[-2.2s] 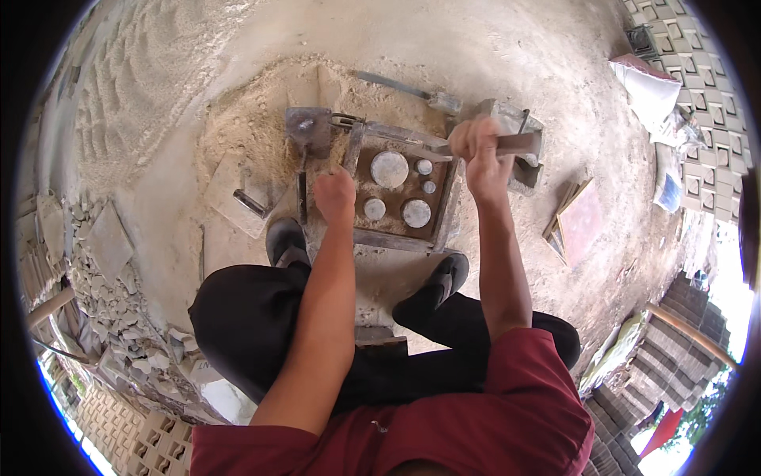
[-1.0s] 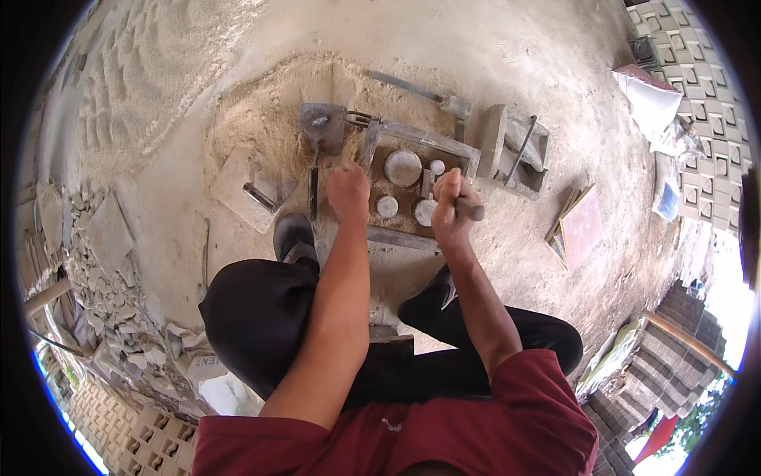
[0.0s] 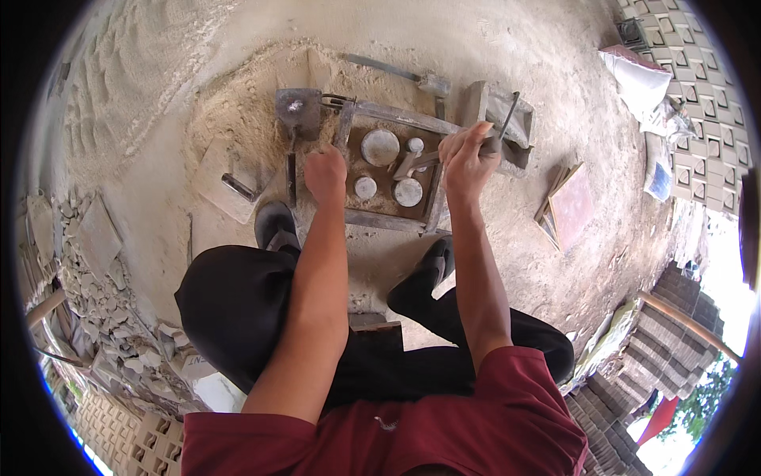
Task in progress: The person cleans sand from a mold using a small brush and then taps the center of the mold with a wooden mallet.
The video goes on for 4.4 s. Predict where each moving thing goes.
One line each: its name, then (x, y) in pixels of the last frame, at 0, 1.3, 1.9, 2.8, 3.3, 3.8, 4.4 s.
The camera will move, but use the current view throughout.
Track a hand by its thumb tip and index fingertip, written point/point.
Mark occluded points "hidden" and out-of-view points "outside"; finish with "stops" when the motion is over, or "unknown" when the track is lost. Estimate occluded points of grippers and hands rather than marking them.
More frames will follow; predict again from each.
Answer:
wooden tamping mallet: (442, 156) (465, 140) (460, 174) (411, 173) (360, 151) (366, 126) (376, 167)
left hand: (326, 147)/(324, 158) (329, 149)/(328, 160) (328, 143)/(328, 156) (330, 145)/(333, 156) (320, 148)/(325, 156) (321, 148)/(328, 160) (322, 164)/(332, 170)
right hand: (478, 125)/(451, 155) (488, 116)/(487, 147) (494, 148)/(474, 173) (404, 141)/(404, 179) (363, 106)/(364, 140) (371, 73)/(377, 116) (368, 132)/(372, 167)

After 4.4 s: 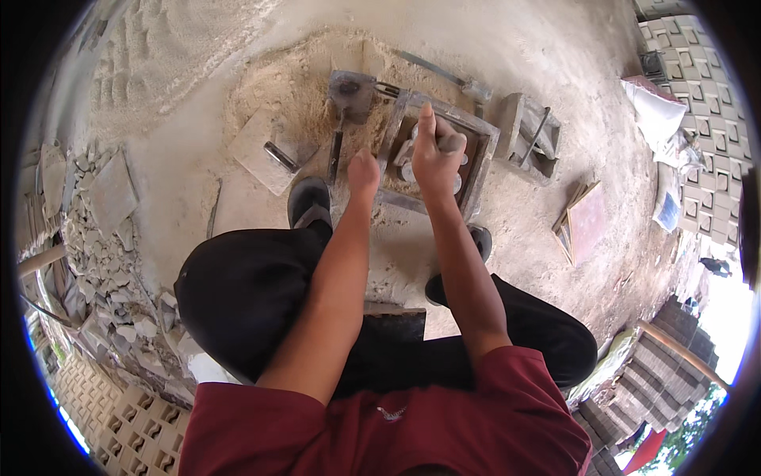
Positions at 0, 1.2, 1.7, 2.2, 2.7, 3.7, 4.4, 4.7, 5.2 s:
wooden tamping mallet: (428, 148) (462, 198) (474, 204) (453, 192) (460, 170) (462, 195) (444, 177) (428, 157) (416, 126)
left hand: (358, 150)/(365, 159) (355, 145)/(356, 156) (346, 147)/(352, 159) (348, 145)/(351, 155) (351, 146)/(352, 157) (348, 148)/(351, 159) (351, 148)/(352, 160) (354, 151)/(355, 161) (354, 151)/(348, 158)
right hand: (425, 114)/(423, 148) (459, 181)/(456, 200) (464, 181)/(465, 207) (475, 162)/(457, 191) (491, 141)/(470, 164) (477, 160)/(460, 193) (431, 155)/(441, 177) (416, 131)/(426, 160) (400, 88)/(410, 123)

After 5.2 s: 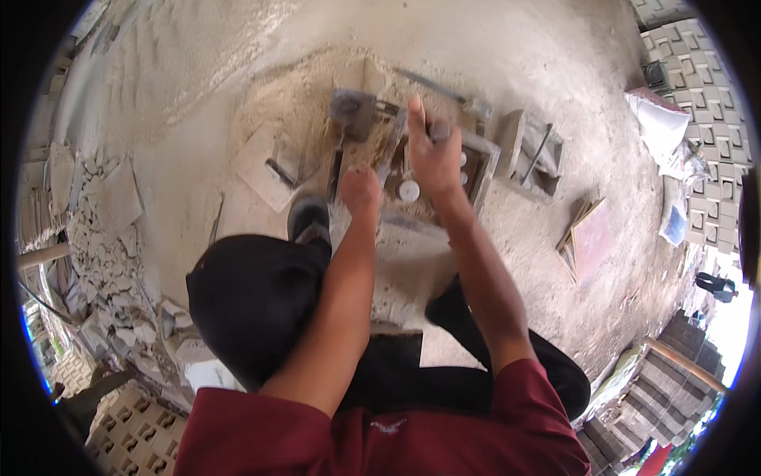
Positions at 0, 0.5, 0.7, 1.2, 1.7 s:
wooden tamping mallet: (426, 143) (431, 172) (436, 195) (412, 242) (454, 212)
right hand: (411, 105)/(421, 140) (434, 135)/(432, 174) (444, 165)/(439, 196) (404, 260)/(413, 258) (449, 203)/(454, 222)

